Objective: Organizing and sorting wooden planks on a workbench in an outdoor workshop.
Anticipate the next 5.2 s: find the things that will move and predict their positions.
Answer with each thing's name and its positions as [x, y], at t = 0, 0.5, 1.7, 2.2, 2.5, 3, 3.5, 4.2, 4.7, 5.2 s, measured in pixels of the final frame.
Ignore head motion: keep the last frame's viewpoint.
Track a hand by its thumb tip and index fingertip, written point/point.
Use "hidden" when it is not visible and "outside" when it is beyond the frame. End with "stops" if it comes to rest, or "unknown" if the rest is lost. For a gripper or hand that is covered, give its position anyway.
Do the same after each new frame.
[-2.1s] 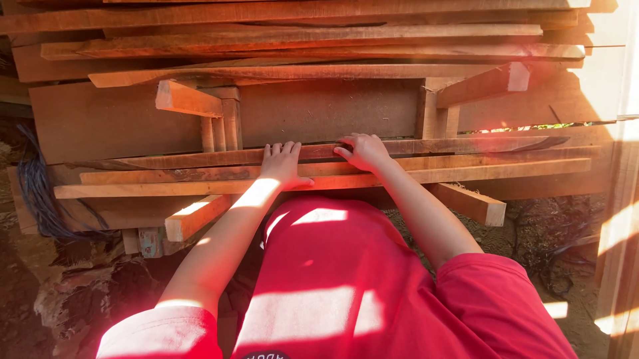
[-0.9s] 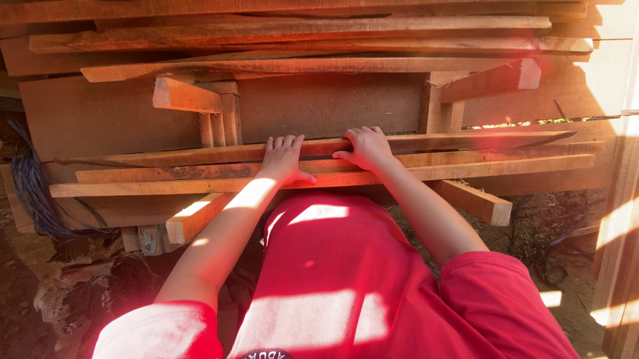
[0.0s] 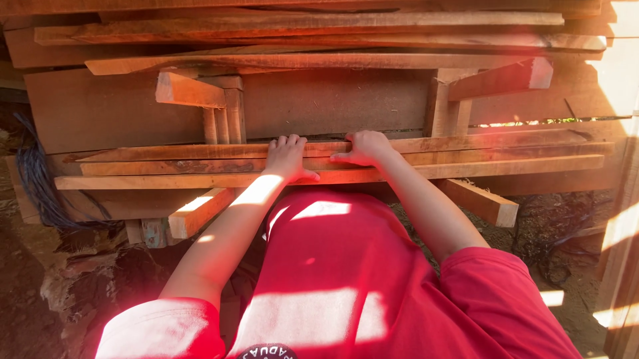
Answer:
straight wooden plank with dark spots: [334, 163] [334, 163] [333, 163] [331, 135] [328, 137] [331, 121] [336, 126] [335, 121] stops
left hand: [317, 177]/[304, 141] [315, 176]/[303, 140] [298, 168]/[293, 159] [297, 142]/[290, 132] [296, 140]/[290, 135] [296, 128]/[291, 120] [313, 146]/[303, 133] [314, 185]/[313, 148] [314, 186]/[317, 147] [317, 184]/[317, 142]
right hand: [333, 160]/[350, 146] [331, 161]/[347, 144] [349, 165]/[357, 156] [356, 139]/[363, 127] [351, 134]/[361, 132] [354, 125]/[359, 115] [344, 141]/[350, 138] [338, 151]/[343, 136] [333, 164]/[345, 154] [339, 151]/[341, 130]

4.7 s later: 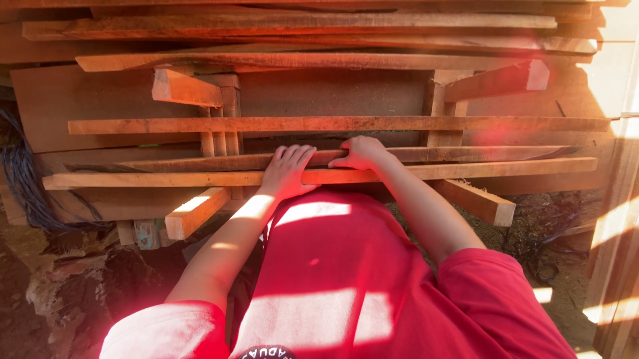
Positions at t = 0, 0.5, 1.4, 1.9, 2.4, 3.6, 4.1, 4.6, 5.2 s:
tapered wooden plank with pointed ends: [323, 158] [327, 141] [325, 161] stops
straight wooden plank with dark spots: [332, 124] [332, 124] [332, 124] [336, 119] [334, 141] stops
right hand: [332, 166]/[343, 155] [338, 152]/[340, 131] [330, 165]/[344, 160] [342, 117]/[350, 102] [343, 143]/[351, 133] [330, 151]/[345, 137] [327, 157]/[345, 136] [329, 154]/[347, 138] [329, 162]/[348, 145]

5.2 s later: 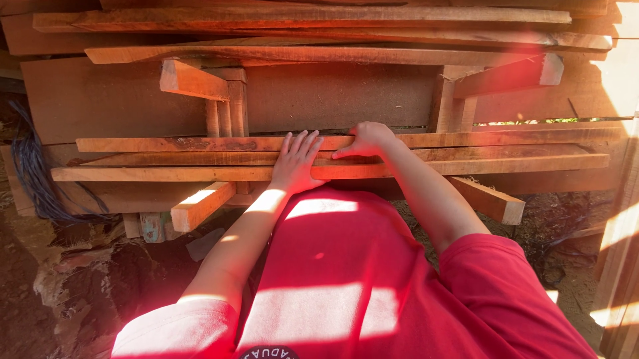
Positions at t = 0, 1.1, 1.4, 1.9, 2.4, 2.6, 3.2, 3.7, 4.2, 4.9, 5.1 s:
tapered wooden plank with pointed ends: [327, 158] [331, 143] [332, 120] [332, 116] [331, 110] [331, 110] [331, 110] [331, 110] [328, 141] stops
straight wooden plank with dark spots: [337, 143] [336, 129] [338, 106] [333, 120] [335, 139] [338, 152] [338, 154] stops
left hand: [322, 182]/[322, 138] [307, 154]/[306, 117] [307, 133]/[302, 92] [311, 128]/[293, 120] [305, 141]/[298, 134] [306, 150]/[300, 150] [319, 172]/[301, 153] [321, 174]/[317, 136] [300, 143]/[291, 134] [298, 182]/[303, 137] [299, 180]/[303, 136]
right hand: [334, 159]/[353, 143] [363, 155]/[356, 117] [365, 136]/[363, 96] [355, 127]/[376, 125] [353, 140]/[362, 134] [354, 151]/[361, 148] [347, 156]/[365, 157] [348, 140]/[358, 140] [356, 138]/[367, 138] [352, 147]/[369, 141] [351, 147]/[366, 138]

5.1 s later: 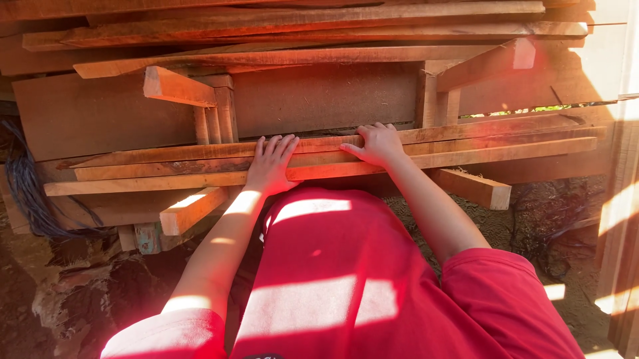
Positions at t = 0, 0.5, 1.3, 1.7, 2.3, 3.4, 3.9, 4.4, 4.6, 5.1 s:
thin bark-edged wooden plank: hidden hidden hidden hidden outside outside outside outside [316, 16] [318, 88]
pale-edged wooden plank: hidden hidden hidden hidden outside [332, 6] stops
left hand: [295, 182]/[297, 139] [292, 184]/[295, 141] [301, 186]/[294, 141] [302, 139]/[296, 137] [264, 10]/outside outside outside outside [237, 34]/[237, 20] [262, 106]/[264, 86]
right hand: [344, 146]/[359, 136] [354, 184]/[351, 134] [350, 183]/[349, 135] [347, 149]/[351, 129] outside outside outside outside [370, 37]/[407, 10] [364, 98]/[370, 76]

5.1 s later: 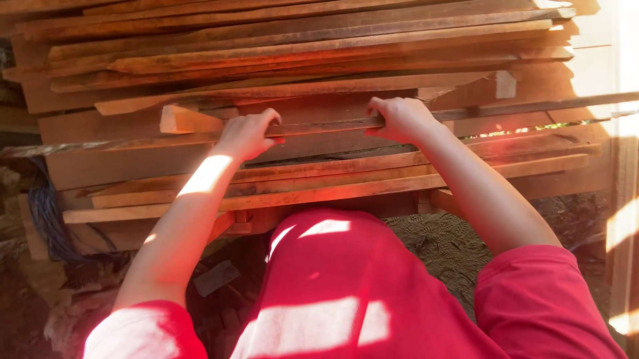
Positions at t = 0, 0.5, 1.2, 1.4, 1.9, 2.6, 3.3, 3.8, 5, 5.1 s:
thin bark-edged wooden plank: [324, 127] [332, 137] [330, 159] [329, 161] [327, 164] [326, 186] [330, 186] [329, 185] [329, 200] [328, 201]
left hand: [272, 144]/[274, 126] [289, 149]/[289, 141] [306, 167]/[294, 157] [306, 172]/[293, 158] [300, 176]/[291, 164] [301, 195]/[297, 178] [308, 191]/[305, 185] [311, 190]/[310, 178] [318, 209]/[318, 193] [318, 211]/[318, 190]
right hand: [370, 135]/[375, 113] [368, 143]/[375, 133] [356, 157]/[368, 151] [356, 157]/[367, 150] [360, 170]/[372, 156] [356, 190]/[364, 173] [358, 189]/[364, 178] [354, 188]/[355, 176] [351, 207]/[353, 192] [353, 208]/[353, 184]

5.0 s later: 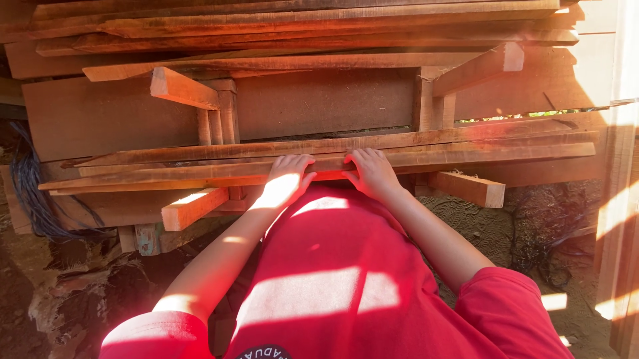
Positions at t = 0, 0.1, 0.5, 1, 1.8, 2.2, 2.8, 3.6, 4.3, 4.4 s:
left hand: [313, 178]/[313, 161] [313, 179]/[313, 158] [313, 186]/[310, 166] [317, 184]/[315, 167] [312, 190]/[315, 172] [315, 188]/[316, 168] [314, 187]/[317, 166] [316, 186]/[318, 166] [316, 164]/[313, 156] [311, 147]/[303, 132]
right hand: [346, 176]/[349, 161] [348, 177]/[349, 152] [354, 182]/[356, 162] [354, 181]/[353, 165] [351, 184]/[351, 167] [352, 182]/[351, 164] [354, 181]/[353, 163] [355, 181]/[354, 164] [345, 165]/[349, 153] [350, 147]/[354, 130]

